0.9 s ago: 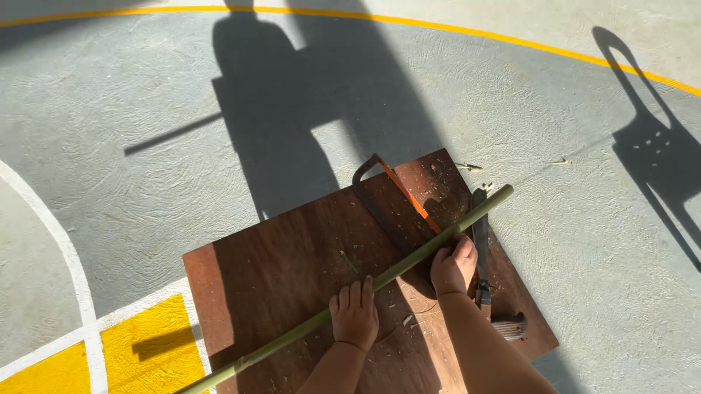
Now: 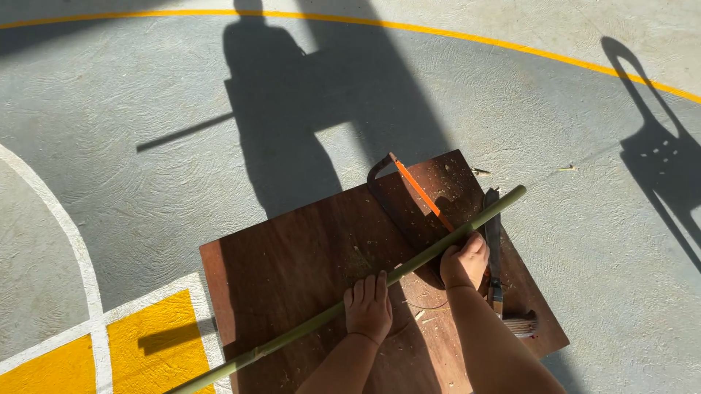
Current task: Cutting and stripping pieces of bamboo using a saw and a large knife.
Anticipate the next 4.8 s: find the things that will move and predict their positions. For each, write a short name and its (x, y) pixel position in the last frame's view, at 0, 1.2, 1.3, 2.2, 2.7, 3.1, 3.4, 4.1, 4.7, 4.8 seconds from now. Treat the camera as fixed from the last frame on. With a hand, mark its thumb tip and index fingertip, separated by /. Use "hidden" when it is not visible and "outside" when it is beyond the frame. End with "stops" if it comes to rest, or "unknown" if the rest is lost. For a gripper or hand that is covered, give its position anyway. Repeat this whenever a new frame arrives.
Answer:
left hand: (386, 291)/(381, 271) (382, 295)/(377, 274) (381, 295)/(377, 274) (382, 294)/(377, 273) (383, 296)/(379, 274) (383, 294)/(378, 273) (384, 295)/(379, 274) (389, 298)/(378, 271) (42, 191)/outside (58, 212)/outside
right hand: (459, 245)/(470, 233) (454, 247)/(465, 235) (454, 248)/(466, 235) (456, 250)/(468, 238) (457, 250)/(470, 238) (457, 251)/(470, 238) (457, 250)/(470, 237) (453, 250)/(465, 231) (448, 254)/(457, 228) (448, 254)/(457, 228)

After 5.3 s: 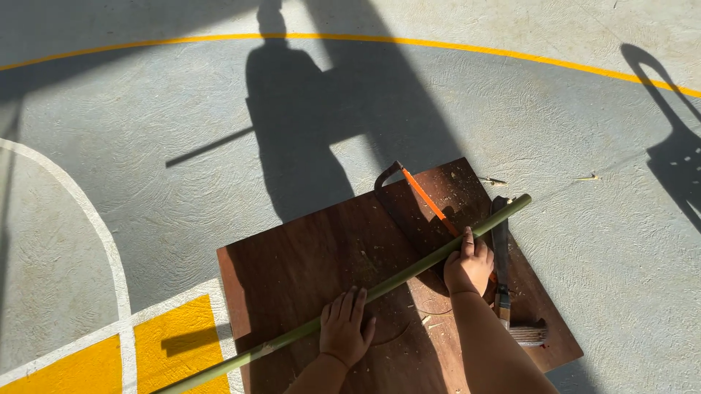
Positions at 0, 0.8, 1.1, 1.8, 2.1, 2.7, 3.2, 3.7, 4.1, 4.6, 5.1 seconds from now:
long green bamboo pole: (361, 299) (343, 299) (357, 294) (361, 302) (363, 302) (361, 302) (361, 299) (356, 297) (353, 294) (350, 295) (352, 306)
hacksaw with orange blade: (433, 214) (427, 203) (431, 205) (439, 213) (439, 214) (439, 214) (435, 213) (432, 208) (427, 203) (422, 202) (441, 211)

